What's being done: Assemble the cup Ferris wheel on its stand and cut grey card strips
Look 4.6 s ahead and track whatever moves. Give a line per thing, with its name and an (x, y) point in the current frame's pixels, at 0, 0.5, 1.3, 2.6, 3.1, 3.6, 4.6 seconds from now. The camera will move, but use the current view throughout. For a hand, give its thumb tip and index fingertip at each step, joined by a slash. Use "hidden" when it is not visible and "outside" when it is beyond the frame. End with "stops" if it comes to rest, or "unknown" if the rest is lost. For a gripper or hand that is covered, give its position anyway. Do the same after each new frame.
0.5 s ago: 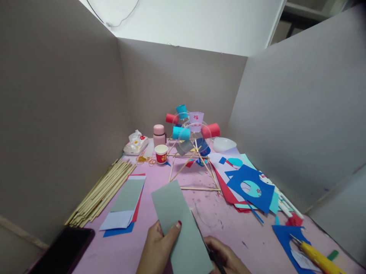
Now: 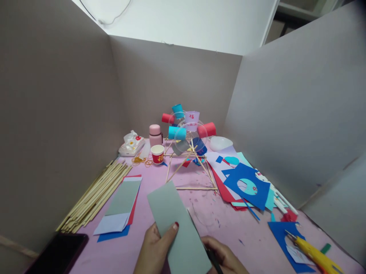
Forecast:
left hand: (180, 222)/(180, 222) (182, 223)/(180, 223) (181, 223)/(181, 226) (182, 223)/(182, 222) (184, 225)/(183, 222) (184, 226)/(186, 228) (191, 234)/(192, 234)
right hand: outside/(191, 253) (202, 273)/(193, 257) outside/(189, 253) (202, 270)/(189, 253) (202, 260)/(187, 247) (202, 257)/(187, 244) (202, 252)/(187, 239)

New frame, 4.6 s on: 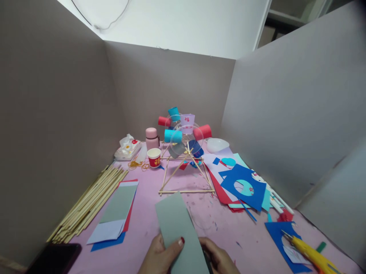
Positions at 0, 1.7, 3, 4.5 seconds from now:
long grey card strip: (181, 237) (175, 232) (177, 226) (186, 232)
black-handled scissors: (205, 253) (240, 186) (243, 195) (243, 195)
short grey card piece: (118, 203) (118, 203) (118, 203) (142, 216)
left hand: (187, 240)/(189, 239) (178, 228)/(175, 218) (173, 228)/(173, 214) (119, 218)/(123, 225)
right hand: (198, 258)/(185, 244) (243, 195)/(242, 188) (191, 244)/(187, 240) (196, 241)/(191, 241)

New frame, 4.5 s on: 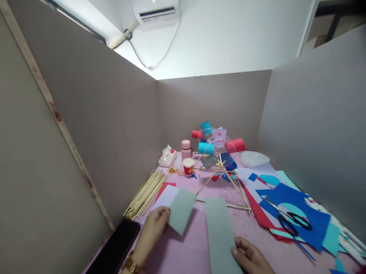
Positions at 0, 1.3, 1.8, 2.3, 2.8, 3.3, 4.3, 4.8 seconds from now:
long grey card strip: (221, 237) hidden hidden (220, 237) (221, 238) (229, 246) (233, 227) (233, 223)
short grey card piece: (182, 211) (193, 227) stops
lavender paper strip: (165, 199) (159, 173) (165, 185) stops
red card strip: (164, 188) (164, 188) (171, 195) (171, 191) (170, 183) (211, 212) (217, 217) (219, 228)
blue card strip: (162, 226) (162, 226) (162, 226) (166, 189) (168, 206) (211, 243) (223, 248) (233, 252)
left hand: (167, 207)/(168, 214) (158, 179)/(156, 176) (170, 207)/(166, 204) (163, 202)/(160, 202) (164, 200)/(161, 197) (202, 231)/(201, 224) (211, 238)/(208, 233) (204, 227)/(202, 239)

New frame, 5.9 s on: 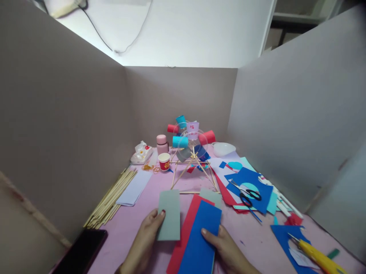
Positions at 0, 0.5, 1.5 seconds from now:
short grey card piece: (169, 215) (192, 233) (142, 197)
red card strip: (186, 230) (195, 201) (187, 230)
blue card strip: (201, 240) (209, 234) (202, 235)
left hand: (169, 212)/(172, 213) (191, 230)/(186, 224) (142, 195)/(141, 191)

